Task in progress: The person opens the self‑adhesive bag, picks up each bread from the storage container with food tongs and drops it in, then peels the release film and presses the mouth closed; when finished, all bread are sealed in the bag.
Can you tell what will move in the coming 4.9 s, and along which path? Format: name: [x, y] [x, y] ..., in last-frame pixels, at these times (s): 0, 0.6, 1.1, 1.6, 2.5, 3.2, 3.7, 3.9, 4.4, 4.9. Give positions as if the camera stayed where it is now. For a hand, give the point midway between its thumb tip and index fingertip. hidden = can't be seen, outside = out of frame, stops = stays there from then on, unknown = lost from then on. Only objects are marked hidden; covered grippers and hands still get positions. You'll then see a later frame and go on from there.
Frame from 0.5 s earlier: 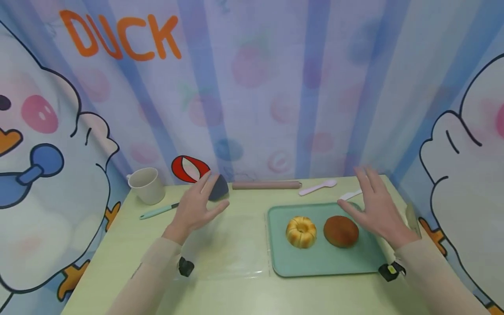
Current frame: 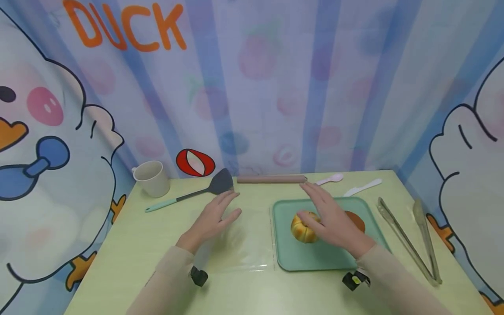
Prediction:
clear plastic self-adhesive bag: [236, 242] [236, 242] [230, 238] [231, 237] [230, 235] stops
left hand: [240, 199] [247, 227] [246, 230] [245, 228] [242, 226] [239, 228] [238, 224] stops
right hand: [296, 196] [261, 219] [262, 234] [262, 233] [261, 232] [259, 229] [256, 231] [254, 227] [255, 231] [257, 225]

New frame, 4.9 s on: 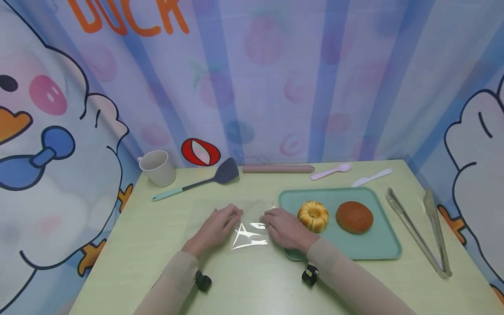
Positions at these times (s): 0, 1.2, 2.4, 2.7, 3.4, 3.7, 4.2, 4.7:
metal food tongs: [425, 232] [425, 232] [425, 232] [425, 232] [425, 231] [425, 230] [430, 222] [416, 218]
right hand: [262, 216] [259, 223] [320, 196] [358, 199] [412, 217] [416, 226] [421, 220] [413, 218]

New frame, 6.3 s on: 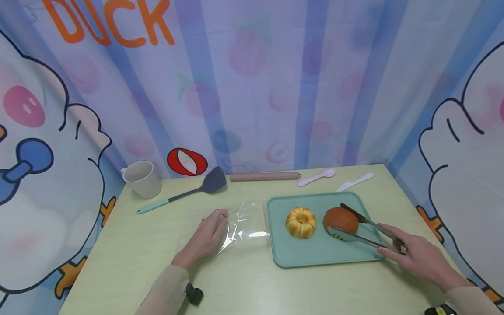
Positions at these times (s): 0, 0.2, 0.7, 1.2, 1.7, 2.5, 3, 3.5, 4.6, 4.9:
round brown bun: [341, 222] [341, 222] [342, 222] [340, 210] [310, 202] [268, 213] [266, 214] [264, 217] [263, 218] [260, 223]
metal food tongs: [368, 234] [368, 234] [370, 234] [369, 224] [340, 212] [297, 215] [294, 215] [291, 217] [289, 214] [286, 219]
right hand: [366, 231] [367, 231] [369, 231] [368, 223] [341, 212] [300, 214] [297, 212] [295, 214] [292, 212] [289, 216]

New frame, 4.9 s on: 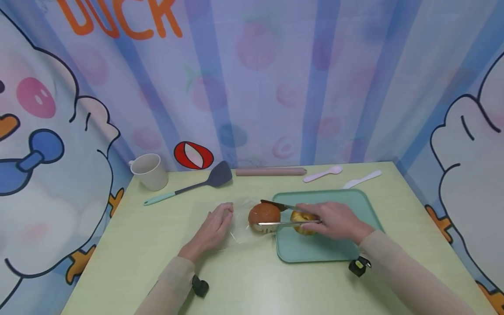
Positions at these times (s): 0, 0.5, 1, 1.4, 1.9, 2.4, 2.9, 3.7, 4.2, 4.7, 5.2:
round brown bun: [265, 218] [263, 217] [260, 219] [253, 218] [251, 222] [247, 222] [246, 224] [241, 225] [240, 226] stops
metal food tongs: [291, 215] [289, 215] [285, 217] [278, 216] [275, 217] [272, 218] [268, 220] [265, 220] [265, 220] [272, 217] [291, 209]
right hand: [294, 212] [292, 212] [291, 213] [284, 211] [279, 213] [277, 213] [273, 215] [269, 216] [267, 215] [275, 213] [295, 207]

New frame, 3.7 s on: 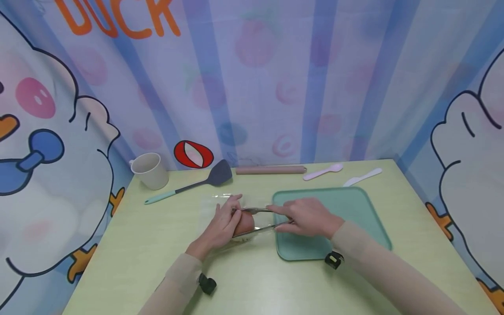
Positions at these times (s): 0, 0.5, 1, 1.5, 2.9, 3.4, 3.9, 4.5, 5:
yellow fluted ring bread: [302, 218] [302, 218] [302, 218] [302, 218] [302, 218] [306, 215] [306, 216] [306, 214] [293, 210]
metal food tongs: [265, 219] [265, 218] [272, 216] [291, 207] [338, 219] [337, 221] [336, 221] [337, 220] [328, 216]
left hand: [241, 206] [240, 206] [238, 205] [236, 204] [231, 201] stops
right hand: [269, 215] [267, 214] [274, 212] [295, 205] [341, 216] [340, 219] [339, 218] [338, 218] [330, 213]

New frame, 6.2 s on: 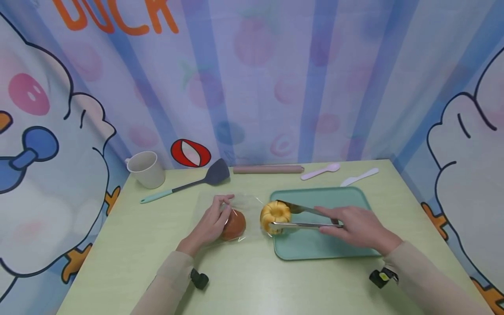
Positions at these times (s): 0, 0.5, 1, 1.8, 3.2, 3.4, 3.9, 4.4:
yellow fluted ring bread: [275, 217] [267, 206] [263, 219] [258, 218] [256, 212] stops
metal food tongs: [308, 218] [298, 210] [295, 219] [293, 219] [292, 216] [291, 217] [298, 214] [332, 197]
right hand: [310, 214] [299, 208] [295, 216] [294, 216] [291, 215] [290, 215] [298, 213] [335, 198]

